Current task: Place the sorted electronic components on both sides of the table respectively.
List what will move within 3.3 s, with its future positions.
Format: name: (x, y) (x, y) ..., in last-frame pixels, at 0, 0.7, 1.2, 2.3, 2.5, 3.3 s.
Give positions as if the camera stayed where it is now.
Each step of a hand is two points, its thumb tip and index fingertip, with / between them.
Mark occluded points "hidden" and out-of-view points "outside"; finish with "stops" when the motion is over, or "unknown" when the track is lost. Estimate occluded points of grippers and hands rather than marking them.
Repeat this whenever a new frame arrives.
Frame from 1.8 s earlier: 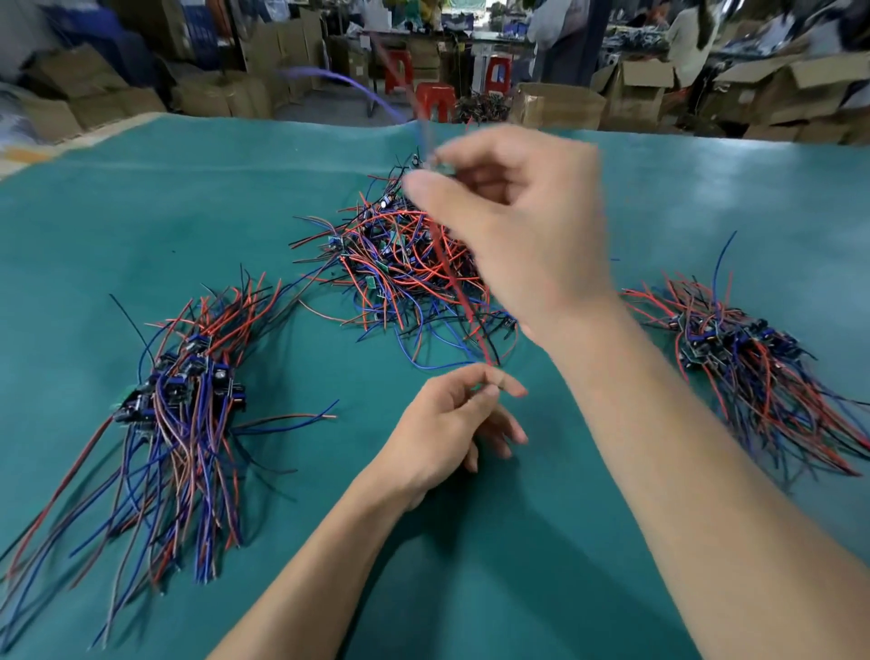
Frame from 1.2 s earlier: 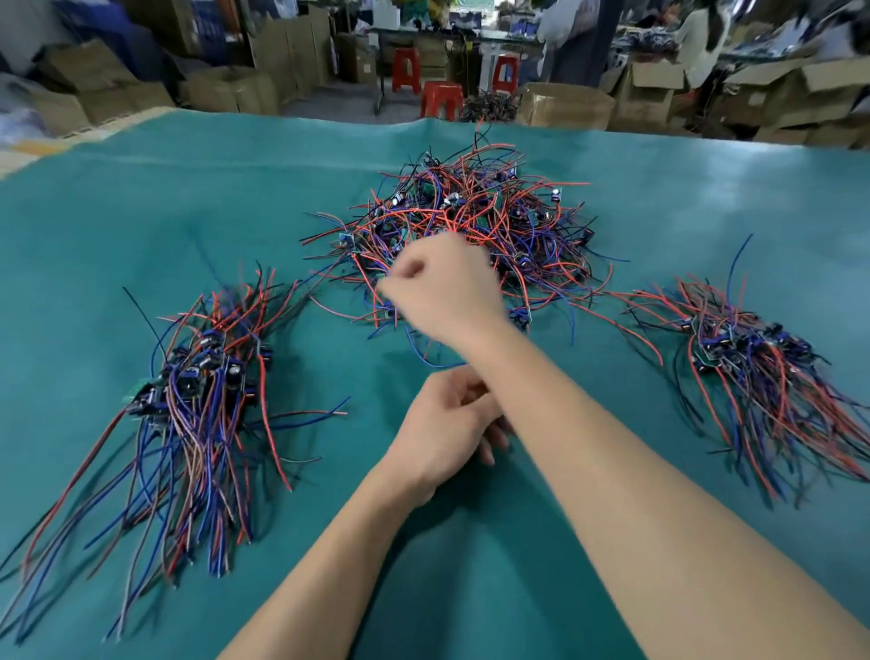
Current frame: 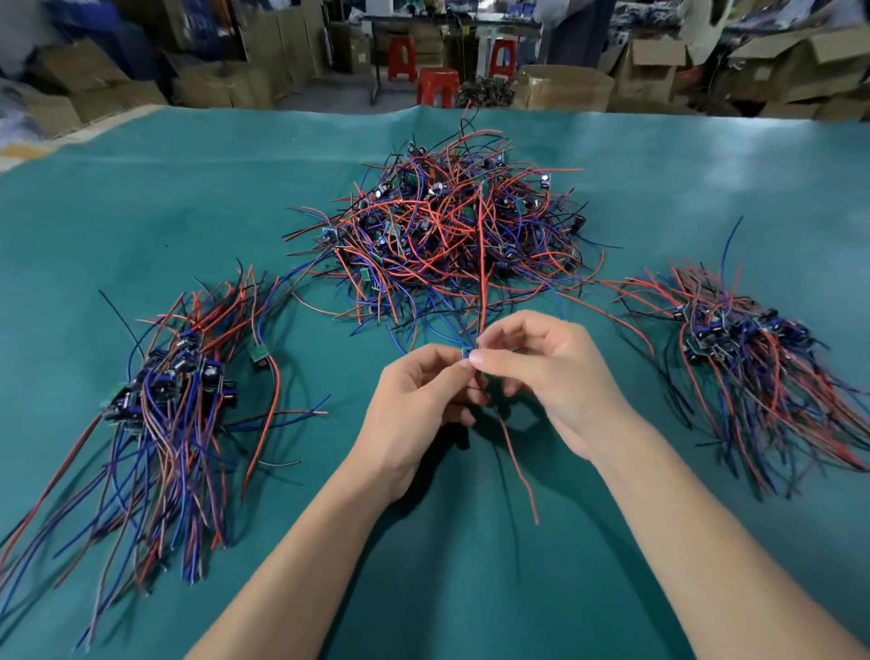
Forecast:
small circuit board with colored wires: (469, 354) (456, 351) (465, 348) (514, 393) (517, 393) (480, 346)
left hand: (472, 363)/(481, 372) (452, 351)/(458, 361) (463, 354)/(475, 364) (514, 412)/(518, 430) (514, 411)/(522, 431) (475, 370)/(493, 396)
right hand: (472, 360)/(481, 346) (480, 366)/(476, 351) (474, 344)/(470, 344) (593, 299)/(593, 303) (612, 305)/(610, 315) (467, 359)/(476, 366)

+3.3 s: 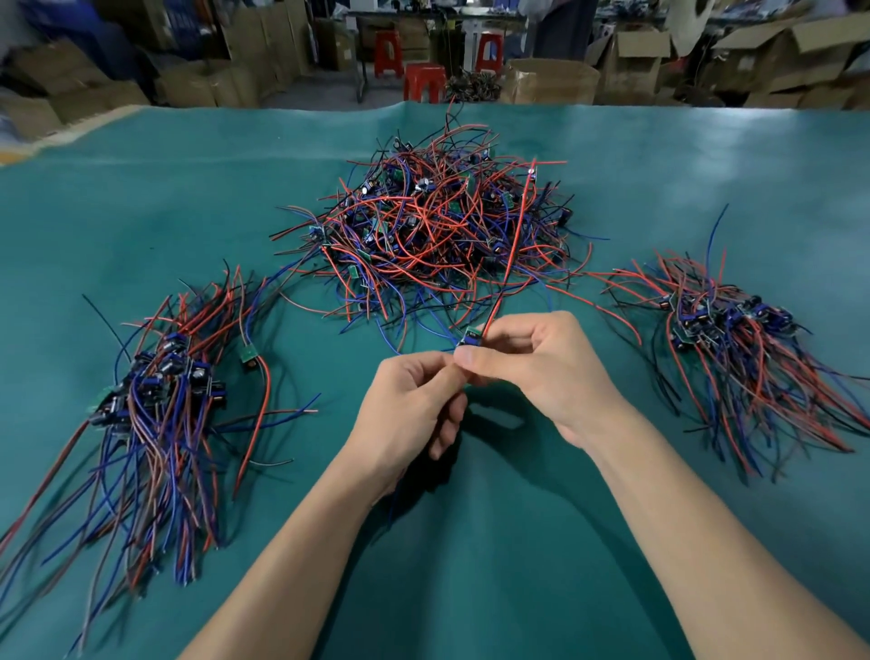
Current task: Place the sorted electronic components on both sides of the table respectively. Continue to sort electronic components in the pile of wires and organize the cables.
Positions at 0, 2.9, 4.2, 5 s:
left hand: (466, 364)/(484, 390) (477, 397)/(493, 393) (461, 346)/(467, 358) (476, 365)/(485, 384)
right hand: (458, 354)/(467, 360) (374, 267)/(370, 260) (471, 365)/(475, 346) (477, 341)/(490, 335)

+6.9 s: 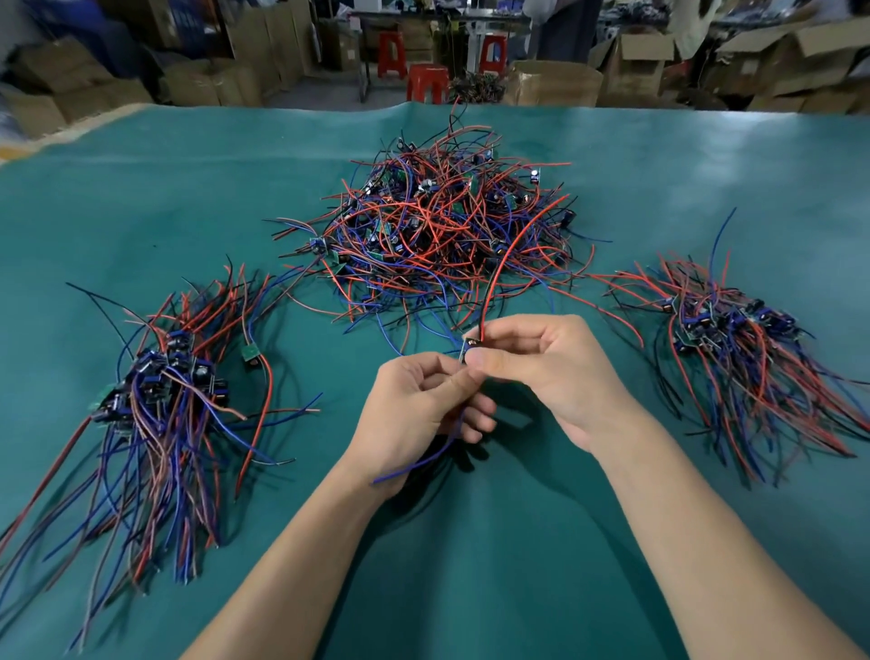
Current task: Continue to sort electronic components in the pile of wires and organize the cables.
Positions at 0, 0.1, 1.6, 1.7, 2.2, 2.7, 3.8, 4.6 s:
small circuit board with colored wires: hidden hidden hidden hidden hidden (489, 281) (480, 366) (481, 359)
left hand: (480, 371)/(478, 385) (489, 374)/(490, 394) (473, 396)/(489, 389) (472, 395)/(491, 383) (471, 401)/(494, 385) (458, 353)/(484, 352) (475, 371)/(479, 365) (476, 366)/(486, 374)
right hand: (467, 358)/(469, 339) (484, 342)/(478, 334) (357, 249)/(347, 248) (391, 250)/(381, 253) (391, 264)/(379, 256) (477, 298)/(488, 282) (475, 341)/(473, 320) (478, 343)/(475, 343)

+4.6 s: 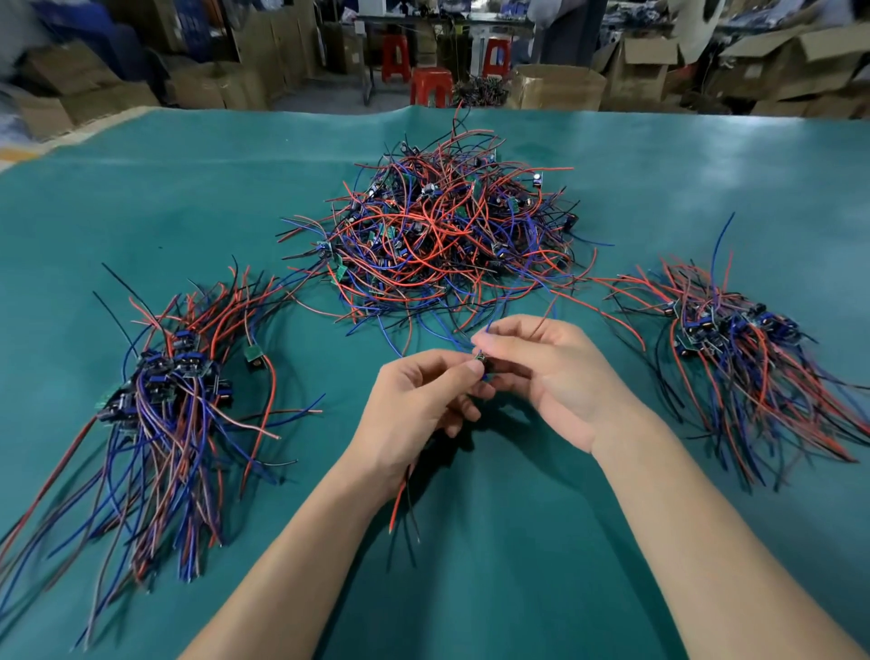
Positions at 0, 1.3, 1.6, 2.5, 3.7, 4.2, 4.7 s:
small circuit board with colored wires: (483, 361) (490, 382) (497, 390) (468, 343) (563, 218) (141, 346) hidden
left hand: (478, 368)/(488, 376) (485, 382)/(489, 393) (491, 390)/(492, 402) (455, 361)/(463, 368) (484, 391)/(502, 402) unknown
right hand: (480, 345)/(478, 345) (523, 315)/(521, 325) (549, 303)/(542, 321) (455, 355)/(459, 348) (563, 204)/(555, 201) (122, 322)/(154, 318) (352, 278)/(345, 266)

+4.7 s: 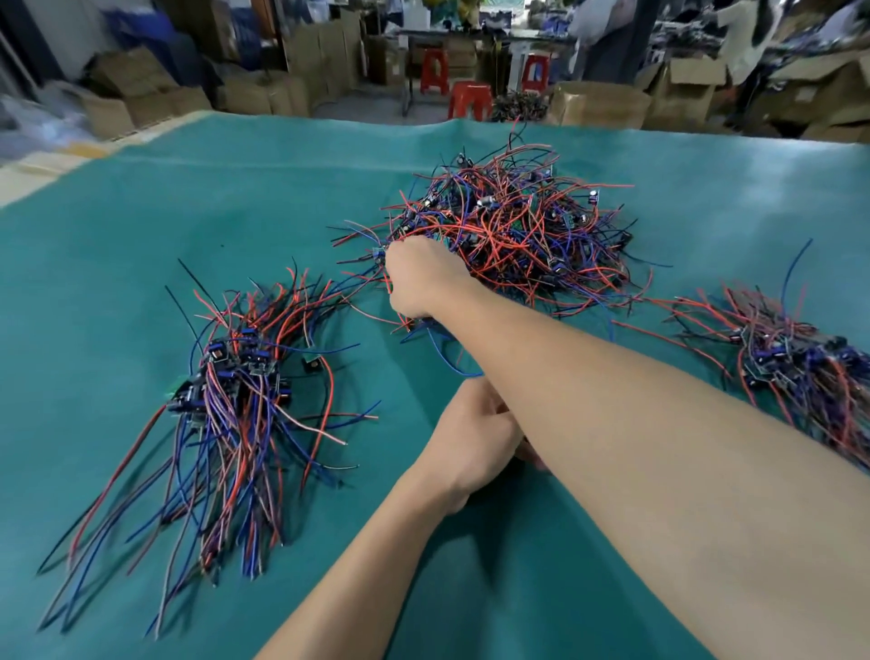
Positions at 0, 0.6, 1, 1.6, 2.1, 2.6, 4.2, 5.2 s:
small circuit board with colored wires: hidden (546, 208) (527, 355) (537, 370) (532, 372) (549, 398) (550, 357) (393, 215)
left hand: (522, 412)/(539, 413) (525, 403)/(544, 400) (540, 367)/(552, 389) (548, 380)/(543, 392) (541, 371)/(538, 404) (566, 398)/(568, 428) (549, 397)/(570, 409) (553, 437)/(579, 441)
right hand: (407, 287)/(402, 274) (542, 204)/(537, 200) (533, 362)/(527, 352) (555, 347)/(538, 360) (535, 360)/(531, 375) (606, 329)/(612, 347) (543, 357)/(544, 365) (387, 217)/(377, 227)

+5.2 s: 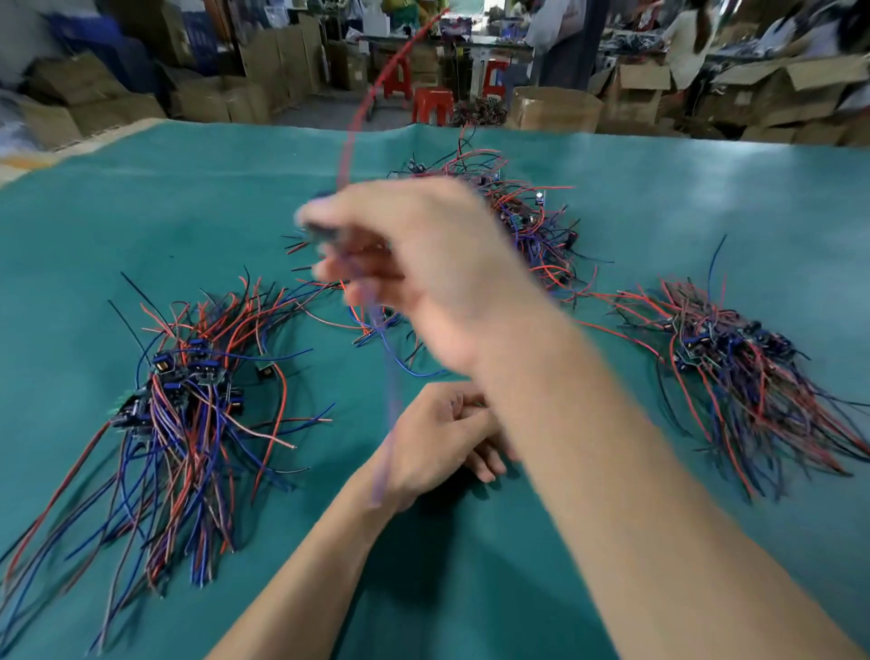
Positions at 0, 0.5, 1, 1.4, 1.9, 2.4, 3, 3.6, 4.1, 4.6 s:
small circuit board with colored wires: (324, 222) (287, 361) stops
small circuit board with colored wires: hidden hidden (379, 317) (418, 273) (503, 329) (495, 362) (499, 364) (509, 350) (481, 376) (481, 376)
right hand: (315, 224)/(308, 234) (330, 298)/(328, 309) (378, 331)/(370, 314) (423, 280)/(414, 265) (505, 340)/(494, 320) (494, 388)/(500, 345) (501, 389)/(474, 345) (526, 348)/(519, 317) (489, 361)/(514, 338) (480, 344)/(467, 352)

